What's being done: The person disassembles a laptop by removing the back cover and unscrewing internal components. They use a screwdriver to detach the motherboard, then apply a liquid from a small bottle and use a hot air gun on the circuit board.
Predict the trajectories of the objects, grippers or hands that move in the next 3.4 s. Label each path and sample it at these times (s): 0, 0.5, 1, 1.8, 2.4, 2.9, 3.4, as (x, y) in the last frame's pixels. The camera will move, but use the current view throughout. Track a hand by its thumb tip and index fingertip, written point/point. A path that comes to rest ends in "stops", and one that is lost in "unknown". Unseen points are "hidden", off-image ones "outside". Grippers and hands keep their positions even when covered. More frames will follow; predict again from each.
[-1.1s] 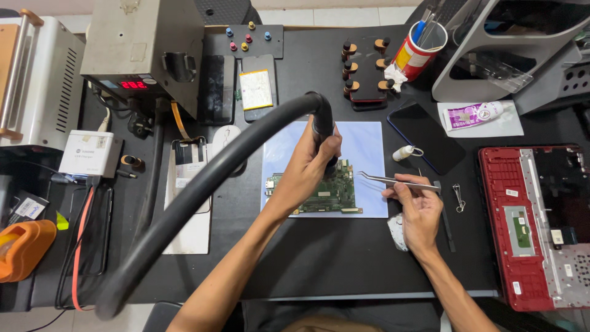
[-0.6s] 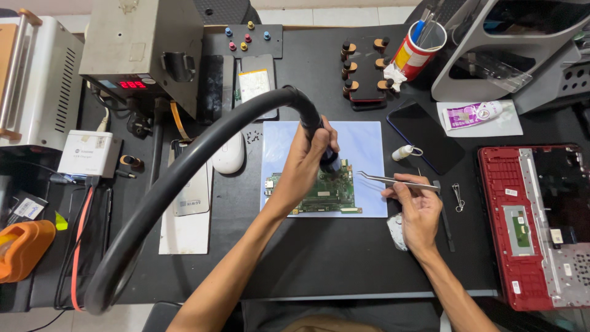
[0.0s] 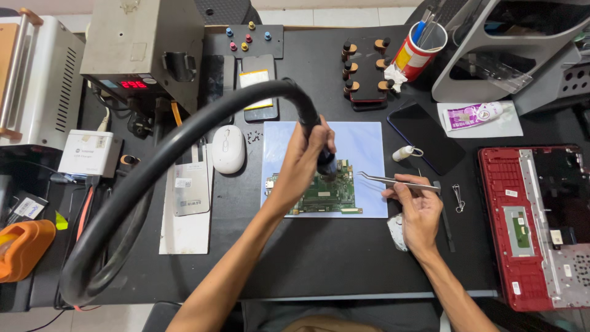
black hot air gun with hose: (315, 136) (345, 147) (341, 139) (338, 140) (335, 130) (340, 140) (336, 137)
left hand: (322, 127)/(329, 133) (359, 158)/(355, 153) (354, 151)/(351, 148) (353, 151)/(351, 148) (349, 144)/(346, 148) (356, 152)/(355, 152) (350, 149)/(349, 145)

